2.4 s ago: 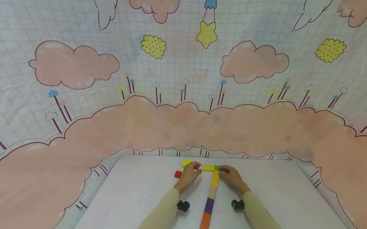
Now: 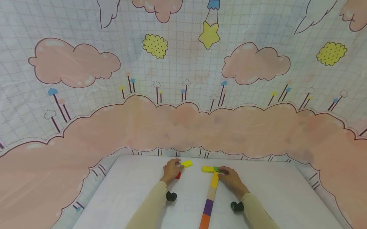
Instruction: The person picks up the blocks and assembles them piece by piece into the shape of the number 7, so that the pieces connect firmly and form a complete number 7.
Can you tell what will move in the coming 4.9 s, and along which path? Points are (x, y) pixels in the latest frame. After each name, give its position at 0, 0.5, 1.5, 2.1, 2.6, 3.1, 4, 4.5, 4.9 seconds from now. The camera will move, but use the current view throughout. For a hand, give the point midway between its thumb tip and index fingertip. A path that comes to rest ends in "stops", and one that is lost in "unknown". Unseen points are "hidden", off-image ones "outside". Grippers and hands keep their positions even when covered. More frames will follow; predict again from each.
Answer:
bright yellow rectangular block: (186, 163) (186, 164) (185, 164) (185, 161) (186, 161) (188, 164) (192, 165) (194, 166) (195, 167)
left hand: (178, 163) (179, 165) (178, 164) (178, 162) (179, 162) (181, 164) (185, 165) (186, 166) (188, 166)

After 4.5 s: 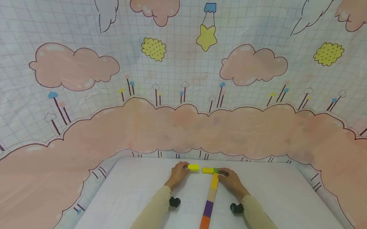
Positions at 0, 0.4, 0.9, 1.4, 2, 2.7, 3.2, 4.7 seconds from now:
left hand: (186, 167) (188, 167) (188, 168) (189, 169) (189, 169) (188, 168) (187, 164) (174, 168)

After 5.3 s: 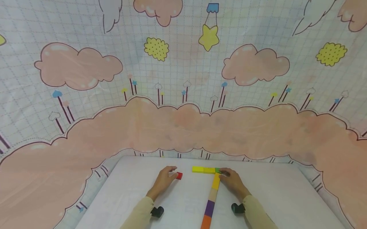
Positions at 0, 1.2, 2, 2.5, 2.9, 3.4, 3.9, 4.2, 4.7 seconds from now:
red cube block: (179, 176) (179, 176) (177, 176) (177, 173) (178, 170) (181, 168) (185, 167) stops
left hand: (173, 171) (173, 175) (172, 176) (172, 174) (173, 171) (177, 168) (180, 166) stops

